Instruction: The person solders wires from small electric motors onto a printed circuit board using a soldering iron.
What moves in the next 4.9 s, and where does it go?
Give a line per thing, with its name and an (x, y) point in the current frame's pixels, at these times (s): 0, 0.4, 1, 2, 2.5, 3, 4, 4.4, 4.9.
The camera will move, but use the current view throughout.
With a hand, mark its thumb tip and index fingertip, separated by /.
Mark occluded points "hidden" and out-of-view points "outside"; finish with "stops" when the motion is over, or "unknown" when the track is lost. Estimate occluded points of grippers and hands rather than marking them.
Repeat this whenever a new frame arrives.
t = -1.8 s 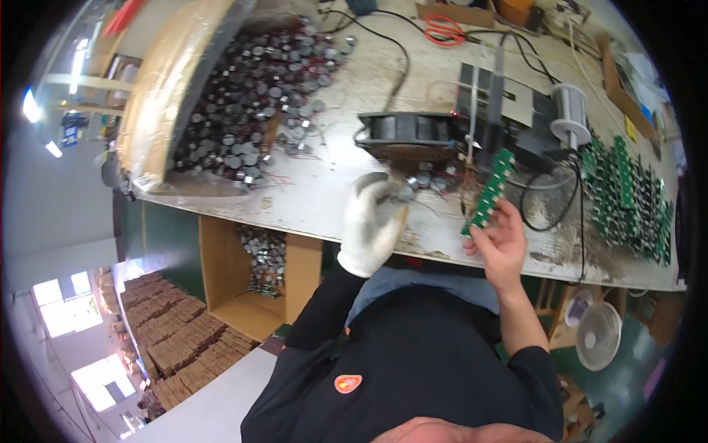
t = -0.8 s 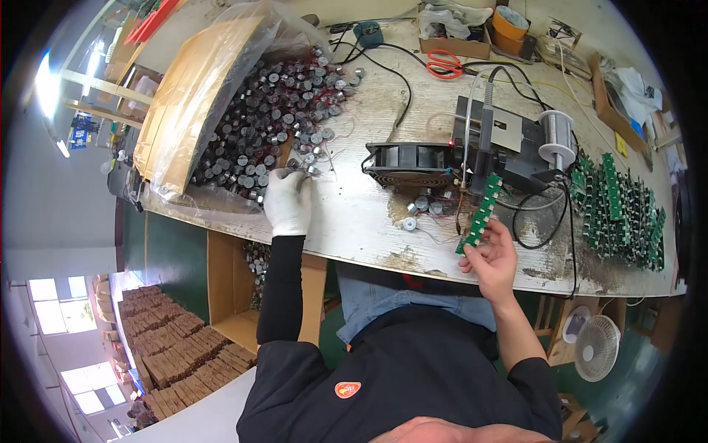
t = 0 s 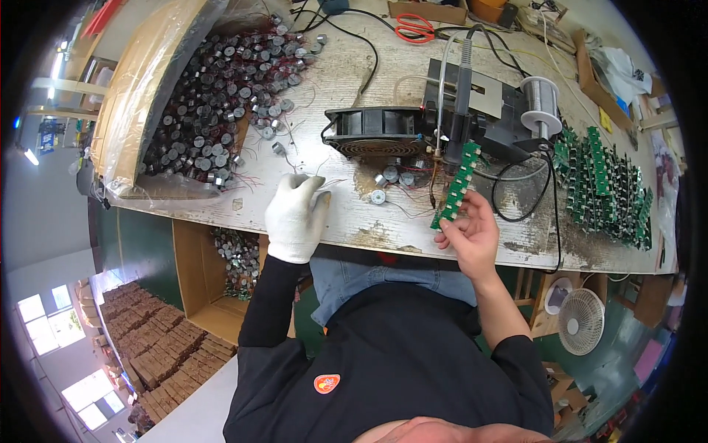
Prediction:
small silver wired motor: hidden hidden (229, 180) (375, 210) (375, 208) hidden hidden hidden (379, 207)
left hand: (325, 195)/(321, 179) (306, 176)/(304, 168) (203, 165)/(212, 160) (417, 223)/(417, 223) (419, 219)/(419, 221) (420, 215)/(420, 216) (422, 222)/(419, 223) (425, 221)/(423, 222) (421, 231)/(417, 231)

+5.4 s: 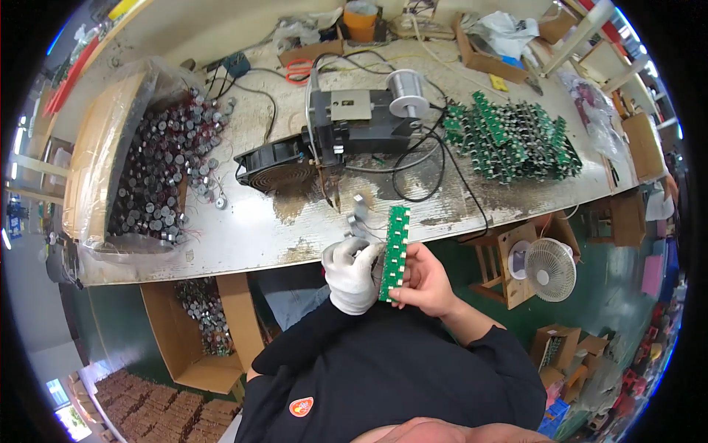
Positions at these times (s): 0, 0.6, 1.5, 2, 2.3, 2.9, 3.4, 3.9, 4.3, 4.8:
green circuit board strip: (394, 253) (413, 233) (427, 175) (432, 165) (441, 171) (445, 174) (448, 168) (431, 180) (338, 243) (198, 356)
left hand: (378, 257)/(376, 248) (440, 233)/(426, 209) (444, 181)/(443, 169) (446, 174)/(444, 163) (444, 179)/(442, 166) (442, 181)/(442, 169) (440, 180)/(441, 174) (432, 191)/(426, 171) (360, 249)/(358, 251) (199, 338)/(204, 337)
right hand: (394, 288)/(398, 259) (454, 208)/(452, 212) (461, 162)/(450, 159) (462, 156)/(441, 154) (463, 165)/(446, 164) (460, 169)/(453, 160) (453, 169)/(448, 156) (407, 222)/(445, 157) (465, 189)/(462, 172) (413, 176)/(412, 166)

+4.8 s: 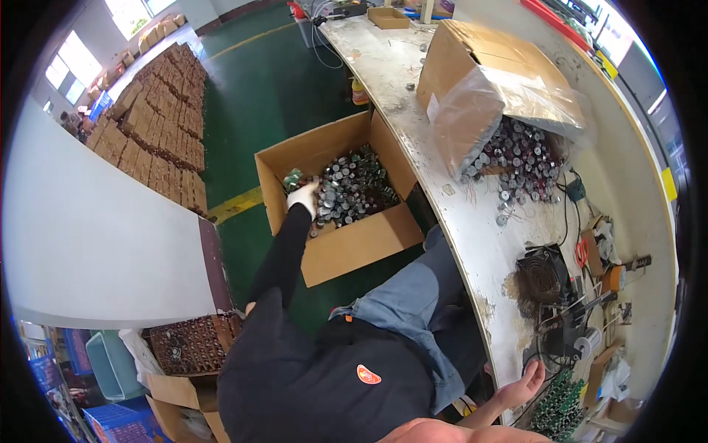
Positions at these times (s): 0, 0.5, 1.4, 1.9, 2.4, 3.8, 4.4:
green circuit board strip: hidden hidden hidden hidden (563, 439) (511, 361) (494, 356)
left hand: (320, 182)/(320, 188) (451, 236)/(451, 222) (498, 191)/(496, 187) (501, 189)/(497, 184) (498, 218)/(502, 189) (493, 291)/(494, 279) (505, 331)/(502, 326)
right hand: (537, 366)/(540, 362) (521, 373)/(527, 377) (507, 373)/(517, 377) (554, 427)/(561, 432) (569, 433)/(571, 434) (512, 356)/(524, 350) (500, 355)/(511, 348)

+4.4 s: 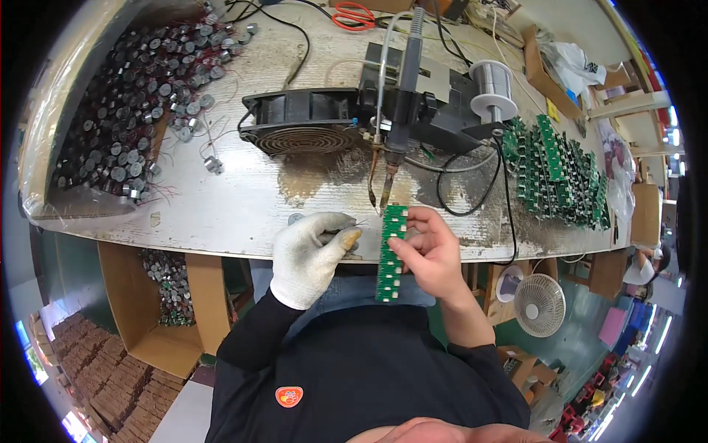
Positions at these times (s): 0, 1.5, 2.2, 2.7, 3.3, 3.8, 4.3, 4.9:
green circuit board strip: (391, 253) (385, 255) (385, 258) (383, 257) (411, 231) (400, 225) stops
small silver wired motor: (295, 219) (313, 217) hidden hidden (338, 184) stops
small silver wired motor: (212, 165) (212, 165) (212, 165) (212, 165) (212, 165) (216, 170) (224, 175) (207, 186)
left hand: (356, 234)/(353, 225) (369, 233)/(360, 229) (371, 225)/(362, 227) (370, 222)/(362, 224) (307, 216)/(290, 192) (222, 159)/(215, 158) (238, 180)/(231, 163) (196, 175)/(200, 163)
right hand: (395, 244)/(402, 216) (388, 248)/(398, 220) (386, 252)/(398, 223) (386, 250)/(398, 221) (416, 216)/(424, 190) (396, 231)/(419, 185) (396, 233)/(416, 187) (395, 234)/(413, 187)

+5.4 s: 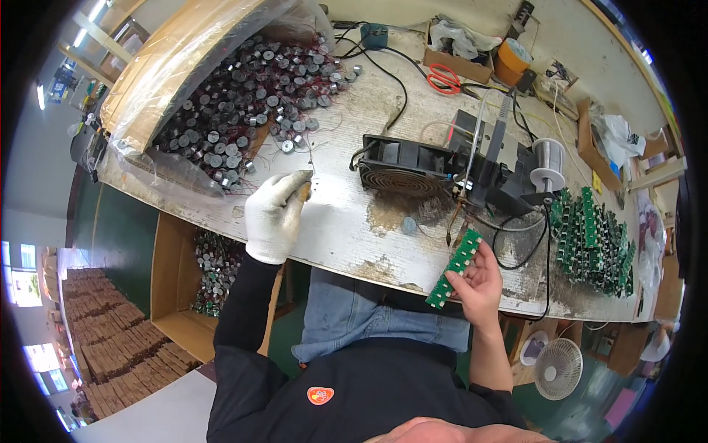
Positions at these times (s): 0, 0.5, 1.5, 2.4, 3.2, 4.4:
green circuit board strip: (455, 268) (449, 272) (441, 277) (441, 280) (442, 281) (456, 262)
small silver wired motor: (332, 208) (361, 222) hidden hidden hidden (399, 230)
left hand: (306, 188)/(307, 175) (384, 244)/(384, 241) (427, 256)/(427, 261) (428, 256)/(428, 261) (428, 260)/(429, 263) (299, 156)/(290, 142)
right hand: (451, 275)/(472, 239) (448, 281)/(468, 243) (441, 289)/(461, 246) (441, 292)/(461, 249) (443, 293)/(461, 250) (452, 277)/(478, 235)

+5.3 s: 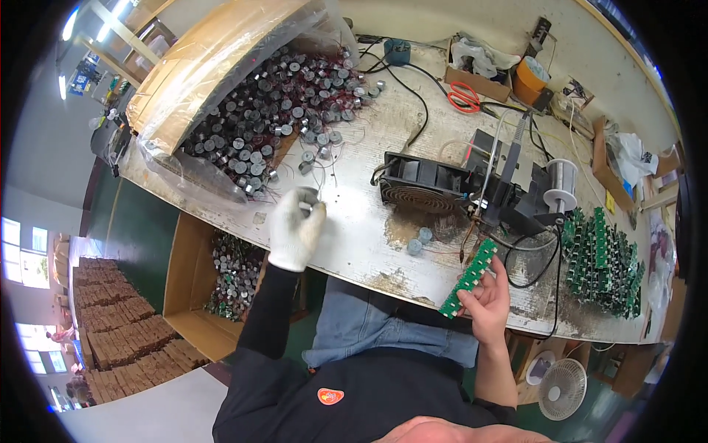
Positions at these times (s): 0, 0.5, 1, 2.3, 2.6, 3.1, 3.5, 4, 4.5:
green circuit board strip: (468, 278) (468, 278) (468, 278) (457, 282) stops
small silver wired motor: (306, 207) (321, 227) hidden hidden hidden hidden hidden hidden hidden
left hand: (323, 206)/(316, 202) (340, 227)/(334, 223) (346, 219)/(345, 211) (446, 275)/(441, 278) (445, 274)/(440, 277) (444, 276)/(439, 277) (446, 273)/(442, 276) (441, 274)/(436, 277) (443, 267)/(438, 269)

